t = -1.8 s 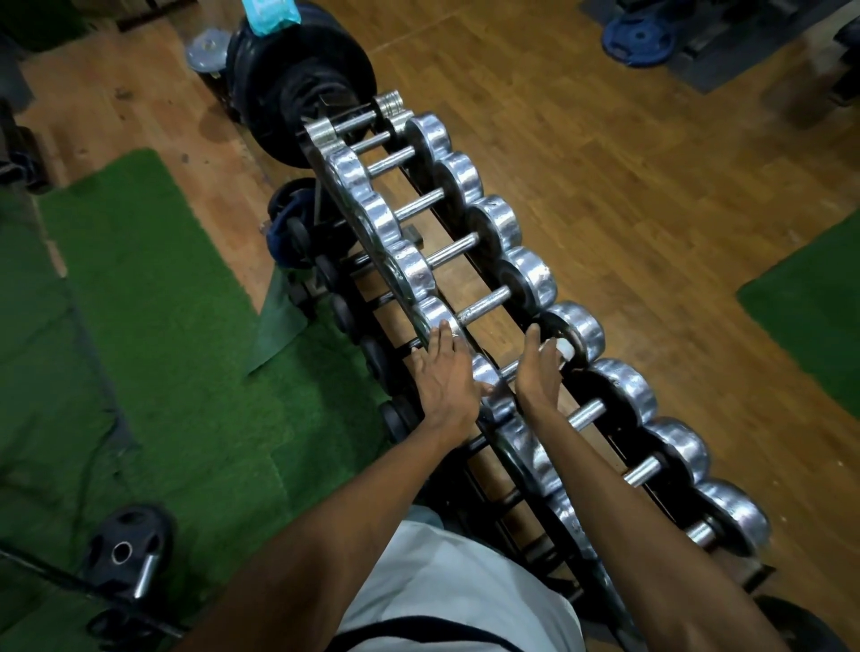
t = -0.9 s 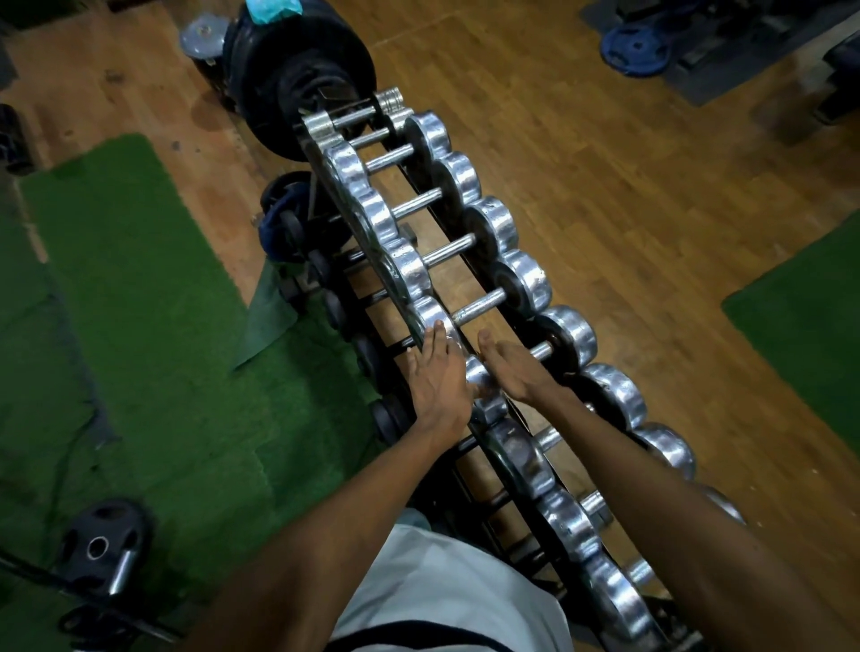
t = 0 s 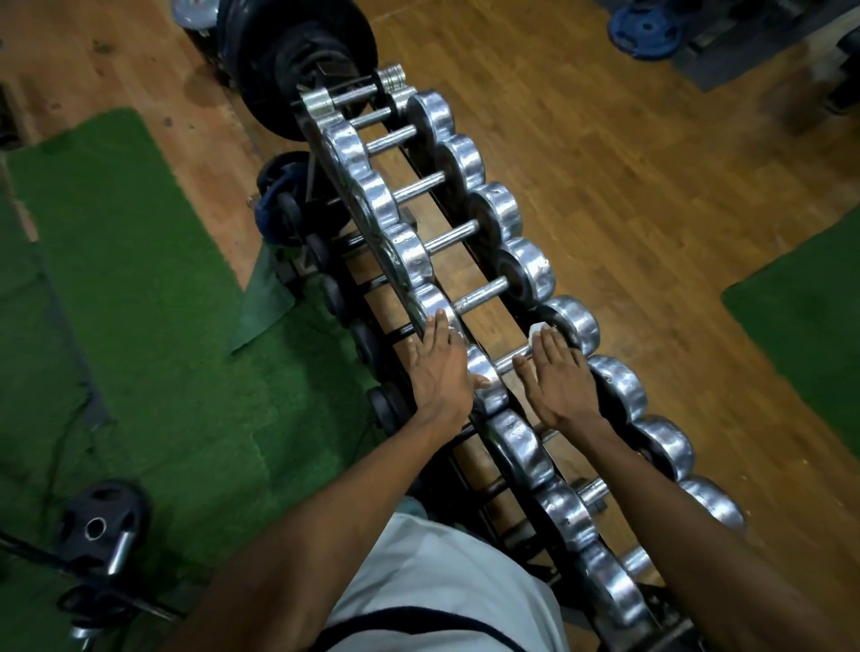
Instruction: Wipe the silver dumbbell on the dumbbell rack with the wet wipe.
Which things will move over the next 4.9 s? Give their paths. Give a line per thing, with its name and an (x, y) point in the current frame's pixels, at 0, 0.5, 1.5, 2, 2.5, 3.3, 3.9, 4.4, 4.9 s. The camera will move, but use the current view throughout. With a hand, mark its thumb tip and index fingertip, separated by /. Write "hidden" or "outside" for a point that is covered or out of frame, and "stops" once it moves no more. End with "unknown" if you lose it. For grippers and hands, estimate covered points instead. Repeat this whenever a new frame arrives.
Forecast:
white wet wipe: (536, 332) (540, 345) (523, 385) (529, 421) (538, 431) (553, 447) (567, 409) (596, 411) (594, 392)
left hand: (481, 378)/(448, 323) (481, 377)/(450, 329) (501, 387)/(477, 363) (534, 462)/(486, 355) (532, 457)/(486, 356) (538, 467)/(487, 357) stops
right hand: (516, 356)/(539, 334) (521, 331)/(533, 338) (524, 400)/(527, 387) (545, 440)/(531, 438) (535, 392)/(520, 431) (588, 384)/(569, 407) (604, 400)/(579, 401) (573, 411)/(586, 406) (545, 396)/(562, 409)

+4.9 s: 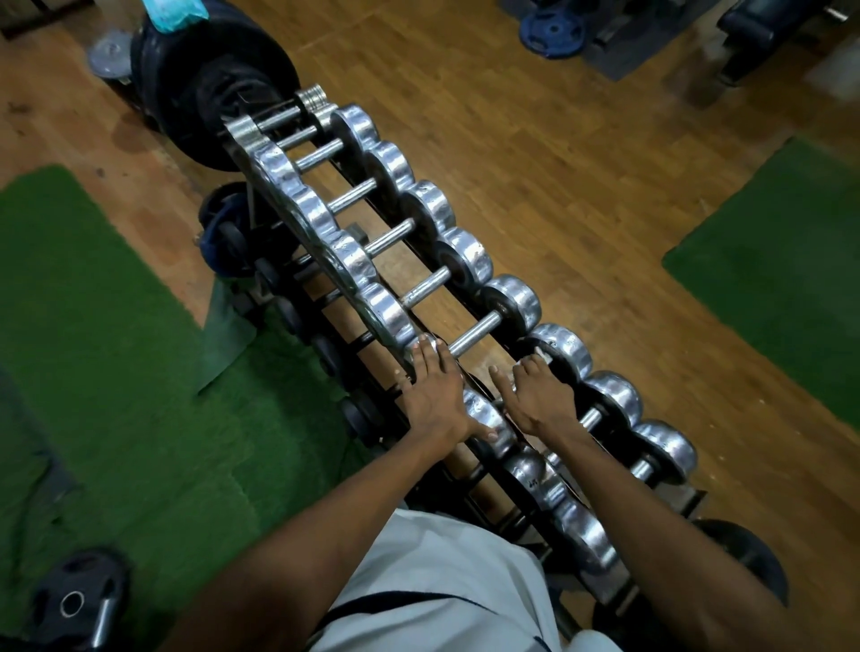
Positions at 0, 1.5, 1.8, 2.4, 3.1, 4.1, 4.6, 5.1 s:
white wet wipe: (542, 356) (528, 376) (500, 392) (516, 403) (537, 418) (552, 457) (542, 444) (544, 445)
left hand: (498, 435)/(437, 341) (496, 438)/(436, 342) (495, 436)/(434, 341) (498, 437)/(443, 360) (500, 426)/(490, 400) (536, 481)/(537, 476) (522, 469)/(521, 463) (537, 475)/(524, 465)
right hand: (495, 367)/(517, 379) (551, 337)/(521, 353) (535, 359)/(502, 386) (512, 415)/(524, 416) (542, 422)/(543, 416) (549, 459)/(532, 458) (555, 408)/(537, 452) (573, 404)/(538, 436)

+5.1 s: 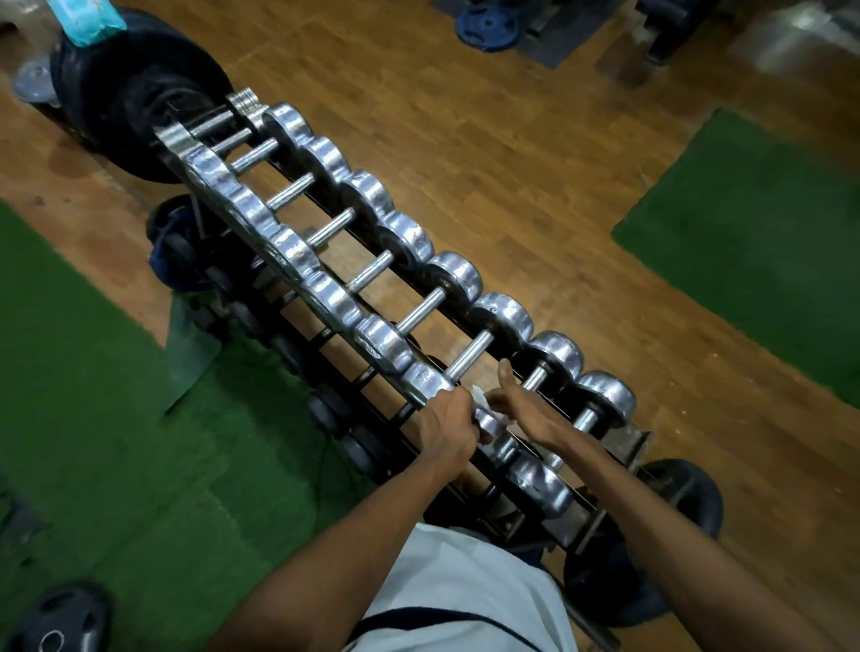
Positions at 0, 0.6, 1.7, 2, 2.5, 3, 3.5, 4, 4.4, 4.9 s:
white wet wipe: (484, 401) (516, 426) (535, 362) (495, 407) (517, 395) (538, 387) (517, 415) (516, 411) (543, 448) (530, 452)
left hand: (485, 432)/(470, 423) (485, 432)/(469, 425) (488, 434)/(471, 424) (491, 434)/(471, 420) (488, 436)/(472, 422) (485, 434)/(472, 427) (485, 435)/(472, 424) (483, 438)/(477, 429) (538, 470)/(482, 403) (532, 464)/(481, 403)
right hand: (501, 355)/(483, 395) (548, 361)/(526, 406) (492, 377)/(518, 387) (495, 384)/(507, 424) (511, 390)/(500, 424) (542, 357)/(536, 371) (521, 379)/(512, 399) (519, 420)/(524, 408) (556, 456)/(539, 450) (529, 438)/(533, 450)

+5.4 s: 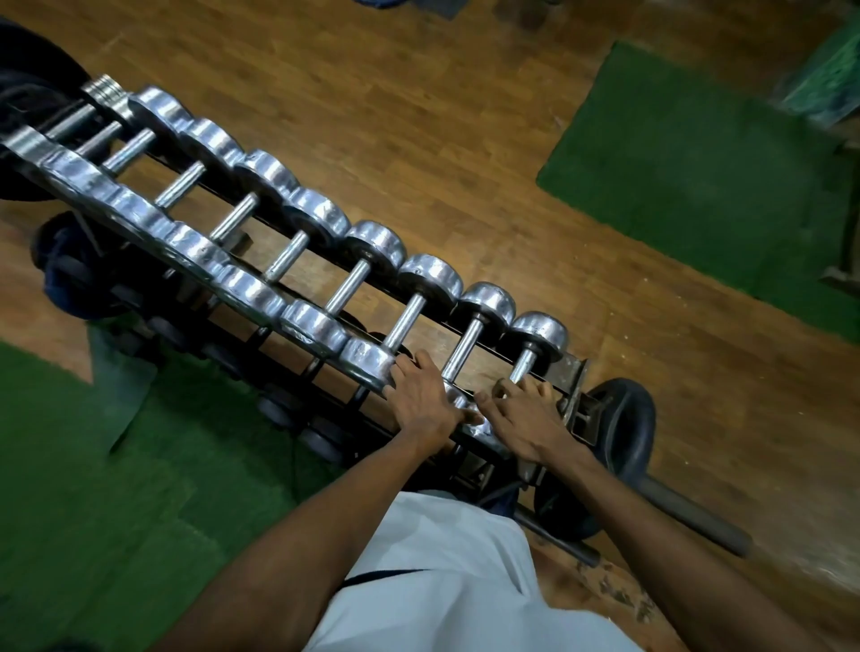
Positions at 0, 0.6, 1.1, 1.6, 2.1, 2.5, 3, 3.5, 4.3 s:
white wet wipe: (496, 403) (523, 406) (509, 395) (536, 349) (513, 345) (486, 381) (498, 389) (525, 372) (518, 413)
left hand: (476, 411)/(420, 362) (486, 414)/(419, 360) (485, 415)/(418, 361) (485, 415)/(422, 364) (484, 415)/(421, 363) (473, 407)/(420, 358) (486, 413)/(418, 356) (486, 415)/(420, 358) (459, 428)/(426, 369)
right hand: (479, 392)/(483, 420) (508, 400)/(508, 441) (549, 350)/(505, 388) (518, 340)/(521, 344) (467, 362)/(503, 362) (472, 388)/(498, 416) (495, 416)/(493, 413) (543, 339)/(523, 349) (526, 417)/(525, 402)

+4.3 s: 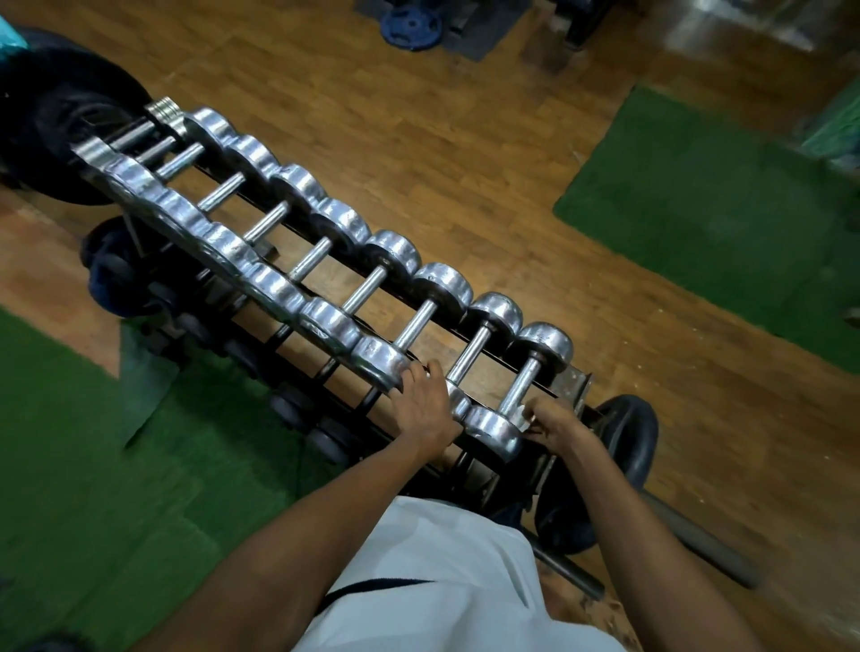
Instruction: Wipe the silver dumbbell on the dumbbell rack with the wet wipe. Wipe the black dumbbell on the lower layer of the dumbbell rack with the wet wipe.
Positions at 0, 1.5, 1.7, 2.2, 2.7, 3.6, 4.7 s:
white wet wipe: (520, 418) (414, 463) (419, 480) (448, 495) (451, 490) stops
left hand: (461, 426)/(432, 367) (354, 477)/(355, 470) (360, 495)/(359, 489) (402, 510)/(394, 502) (434, 495)/(409, 459) (426, 474)/(401, 459) (427, 476)/(400, 462)
right hand: (527, 422)/(527, 407) (412, 460)/(426, 456) (416, 479)/(426, 475) (450, 495)/(453, 488) (456, 479)/(457, 486) (462, 470)/(459, 476) (452, 490)/(445, 502)

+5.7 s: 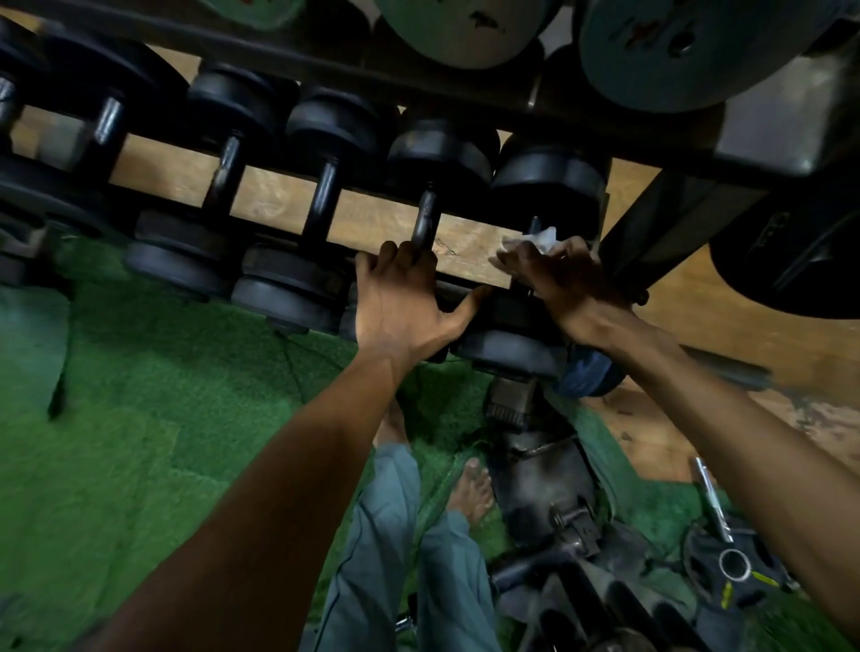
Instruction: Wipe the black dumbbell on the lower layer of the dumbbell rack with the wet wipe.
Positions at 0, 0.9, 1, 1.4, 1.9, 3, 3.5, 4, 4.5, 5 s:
white wet wipe: (532, 243) (508, 232) (509, 234) (546, 225) (505, 232) (537, 245) (513, 275) (398, 271) hidden hidden
left hand: (480, 285)/(420, 274) (479, 285)/(419, 281) (477, 285)/(419, 280) (469, 284)/(421, 282) (433, 280)/(416, 278) (432, 282)/(413, 283) (431, 281)/(417, 277) (339, 263)/(310, 242) (337, 260)/(310, 253) (339, 256)/(312, 253)
right hand: (523, 240)/(501, 231) (537, 213)/(519, 226) (532, 215)/(514, 231) (487, 258)/(528, 230) (472, 236)/(505, 264) (516, 262)/(552, 246) (502, 256)/(532, 263) (398, 273)/(411, 276) (394, 261)/(398, 265) (419, 275)/(430, 302)

